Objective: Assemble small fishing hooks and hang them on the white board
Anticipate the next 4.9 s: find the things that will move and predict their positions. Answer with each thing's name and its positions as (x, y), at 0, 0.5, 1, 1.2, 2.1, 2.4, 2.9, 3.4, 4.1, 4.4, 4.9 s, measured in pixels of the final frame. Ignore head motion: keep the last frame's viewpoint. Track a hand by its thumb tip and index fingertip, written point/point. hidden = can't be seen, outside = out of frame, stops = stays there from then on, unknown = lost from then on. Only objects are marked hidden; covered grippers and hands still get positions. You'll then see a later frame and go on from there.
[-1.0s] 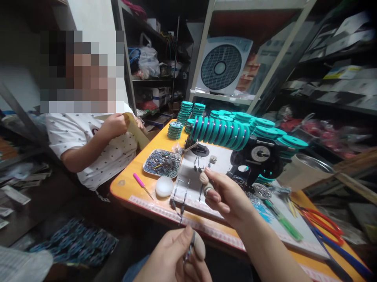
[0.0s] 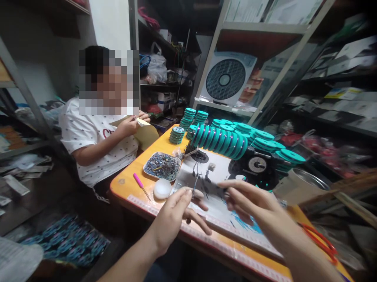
fishing line rig with dark sinker: (193, 199) (194, 196) (195, 206) (194, 219) (180, 235) (179, 230) (185, 218) (199, 222) (196, 213) (194, 214) (193, 216)
left hand: (191, 189)/(202, 195) (199, 180)/(204, 192) (197, 181)/(203, 195) (197, 188)/(203, 205) (184, 217)/(195, 236) (183, 213)/(195, 229) (185, 213)/(194, 227) (202, 176)/(210, 184) (200, 184)/(205, 193) (198, 190)/(201, 201) (194, 196)/(201, 206)
right hand: (222, 185)/(213, 182) (209, 161)/(195, 164) (207, 159)/(213, 173) (207, 160)/(214, 173) (190, 198)/(184, 206) (189, 197)/(191, 208) (188, 196)/(186, 208) (206, 209)/(210, 221) (205, 163)/(206, 176) stops

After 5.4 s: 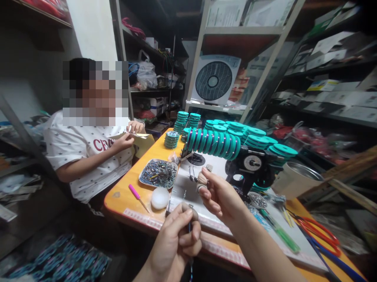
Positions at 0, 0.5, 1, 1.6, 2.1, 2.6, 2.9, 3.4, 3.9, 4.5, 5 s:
fishing line rig with dark sinker: (191, 227) (193, 218) (190, 214) (188, 226) (183, 224) (185, 228) (180, 242) (183, 239) (182, 245) (182, 234) (182, 226)
fishing line rig with dark sinker: hidden hidden hidden hidden hidden hidden hidden (190, 178) (190, 178) (203, 203) (203, 235)
left hand: (194, 209)/(192, 219) (197, 186)/(206, 189) (200, 183)/(198, 194) (190, 198)/(197, 205) (186, 196)/(190, 207) (188, 200)/(195, 210) (185, 208)/(191, 214) (189, 208)/(192, 216) (190, 232)/(192, 211) (209, 208)/(205, 191) (203, 230)/(211, 252)
right hand: (201, 169)/(203, 182) (201, 168)/(192, 174) (202, 161)/(205, 171) (202, 166)/(195, 173) (185, 197)/(187, 204) (189, 192)/(190, 202) (191, 198)/(189, 205) (192, 200)/(191, 201) (192, 162)/(190, 162) (215, 169)/(207, 175) (207, 183)/(197, 194)

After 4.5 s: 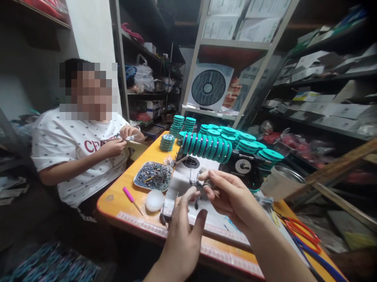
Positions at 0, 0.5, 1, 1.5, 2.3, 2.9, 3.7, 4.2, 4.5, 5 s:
fishing line rig with dark sinker: (176, 236) (176, 227) stops
fishing line rig with dark sinker: (196, 204) (196, 234) (190, 254) (188, 273) (194, 216) (191, 220) (185, 254) (182, 256) stops
left hand: (202, 208)/(199, 192) (197, 230)/(203, 252) (192, 247)/(196, 278) (189, 262)/outside (197, 202)/(208, 209) (193, 205)/(195, 222) (191, 222)/(206, 264) (184, 260)/(196, 278) (185, 264)/outside (183, 262)/(196, 280)
right hand: (208, 171)/(200, 177) (201, 185)/(191, 195) (198, 186)/(198, 199) (197, 186)/(196, 199) (199, 185)/(188, 192) (200, 178)/(207, 197) (201, 183)/(192, 189) (184, 219)/(185, 229) (190, 213)/(190, 224) (183, 237)/(181, 250)

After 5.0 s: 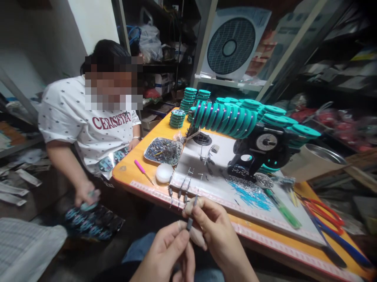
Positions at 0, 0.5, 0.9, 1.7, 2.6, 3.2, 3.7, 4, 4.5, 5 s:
fishing line rig with dark sinker: (190, 223) (187, 224) (188, 223) (192, 196) (197, 207) (198, 201) (197, 204) (198, 204) (197, 186) (203, 177)
left hand: (192, 227)/(204, 242) (191, 228)/(200, 246) (191, 226)/(199, 244) (187, 192)/(198, 194) (209, 173)/(212, 191) (202, 181)/(211, 193) (203, 183)/(209, 201) (201, 181)/(212, 180) (209, 155)/(220, 164) (214, 159)/(214, 169)
right hand: (192, 207)/(189, 217) (193, 201)/(183, 213) (198, 188)/(191, 193) (202, 194)/(196, 206) (215, 145)/(221, 163) (216, 145)/(221, 161) (214, 146)/(217, 160) (214, 146)/(208, 153) (212, 145)/(205, 154) (216, 140)/(220, 154)

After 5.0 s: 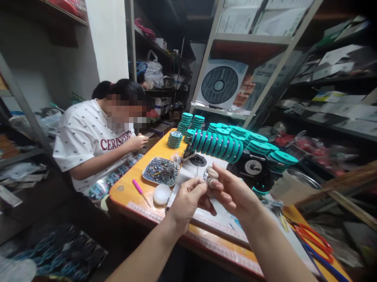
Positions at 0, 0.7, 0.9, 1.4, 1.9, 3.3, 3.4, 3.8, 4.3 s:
fishing line rig with dark sinker: (200, 200) (198, 225) (198, 222) (198, 217) (194, 217) hidden hidden (190, 223) (190, 223)
fishing line rig with dark sinker: hidden hidden hidden hidden (204, 180) (202, 227) (199, 232) (196, 258) outside
left hand: (210, 182)/(210, 192) (202, 196)/(209, 203) (206, 200)/(208, 205) (205, 200)/(198, 206) (198, 215)/(193, 201) (201, 218)/(212, 242) (199, 222)/(212, 246) (192, 238)/(207, 271) (191, 257)/outside
right hand: (211, 165)/(215, 178) (214, 165)/(217, 178) (214, 165)/(217, 177) (213, 166)/(218, 178) (208, 170)/(205, 165) (215, 186)/(201, 189) (206, 196)/(195, 205) (203, 199)/(204, 216) (206, 201)/(208, 218)

